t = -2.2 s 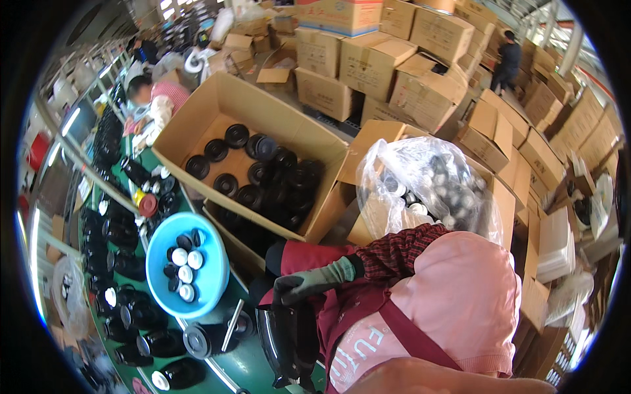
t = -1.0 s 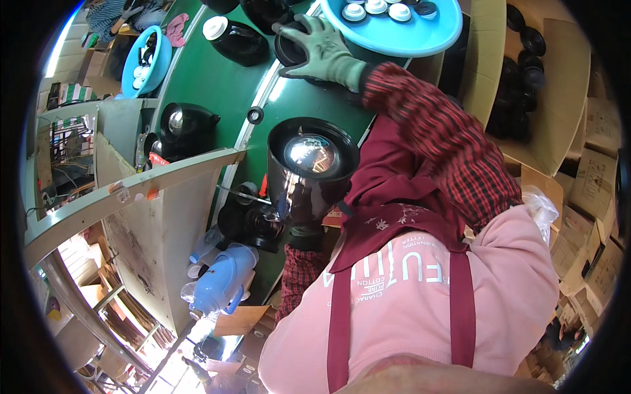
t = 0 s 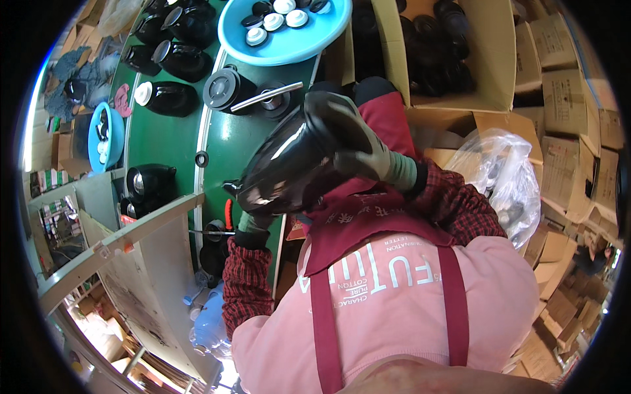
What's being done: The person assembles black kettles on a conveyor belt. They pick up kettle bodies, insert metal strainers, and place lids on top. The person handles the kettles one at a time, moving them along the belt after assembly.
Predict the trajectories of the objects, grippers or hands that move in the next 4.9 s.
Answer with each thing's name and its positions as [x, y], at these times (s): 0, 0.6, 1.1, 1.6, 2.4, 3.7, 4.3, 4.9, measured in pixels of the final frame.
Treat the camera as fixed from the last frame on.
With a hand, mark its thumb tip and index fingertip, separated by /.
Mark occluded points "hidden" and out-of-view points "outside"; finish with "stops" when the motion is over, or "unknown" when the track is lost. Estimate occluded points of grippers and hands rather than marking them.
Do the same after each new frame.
glossy black kettle body: [286, 165] [289, 170] [289, 149] [300, 159] [317, 153] [329, 136] [374, 141] [385, 153]
round black kettle base cap: [330, 130] [339, 138] [348, 117] [353, 126] hidden hidden hidden hidden
left hand: [275, 190]/[270, 170] [292, 190]/[285, 166] [268, 182]/[261, 157] [292, 178]/[277, 145] [278, 162]/[269, 133] [286, 141]/[287, 120] [389, 179]/[369, 145] [394, 194]/[368, 165]
right hand: [338, 166]/[316, 106] [332, 177]/[318, 131] [357, 137]/[343, 83] [356, 171]/[334, 107] [358, 119]/[345, 86] [391, 100]/[371, 82] [425, 120]/[380, 100] [410, 147]/[392, 119]

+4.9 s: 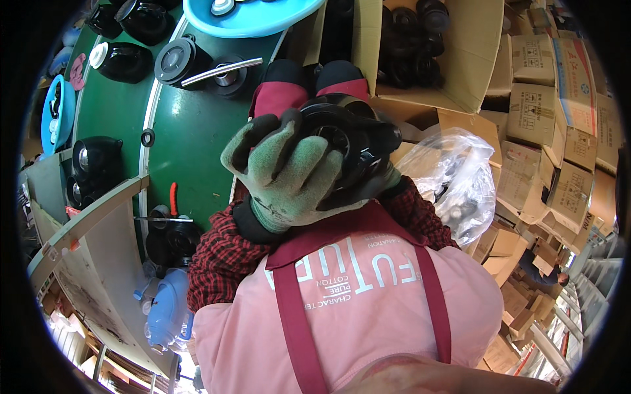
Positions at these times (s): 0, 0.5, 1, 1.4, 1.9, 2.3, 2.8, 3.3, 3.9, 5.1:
glossy black kettle body: [345, 143] [334, 127] [331, 134] [303, 166] [312, 174] [318, 167] [311, 126] stops
metal T-handle wrench: [224, 74] [224, 74] [224, 74] [224, 74] [224, 74] [224, 74] [224, 74] [271, 74] [310, 105] [303, 116]
left hand: [355, 190]/[331, 158] [347, 168]/[331, 133] [291, 144]/[281, 84] [277, 160]/[299, 123] [280, 172]/[290, 119] [287, 165]/[295, 114] [303, 152]/[292, 101] [260, 102]/[244, 67] [305, 111]/[298, 90] [295, 100]/[289, 100]
right hand: [373, 139]/[356, 107] [379, 117]/[334, 109] [367, 130]/[324, 116] [321, 170]/[334, 131] [327, 167]/[322, 138] [350, 130]/[326, 122] [289, 68]/[280, 54] [295, 79]/[282, 61] [325, 101]/[300, 78] [339, 83]/[329, 97]

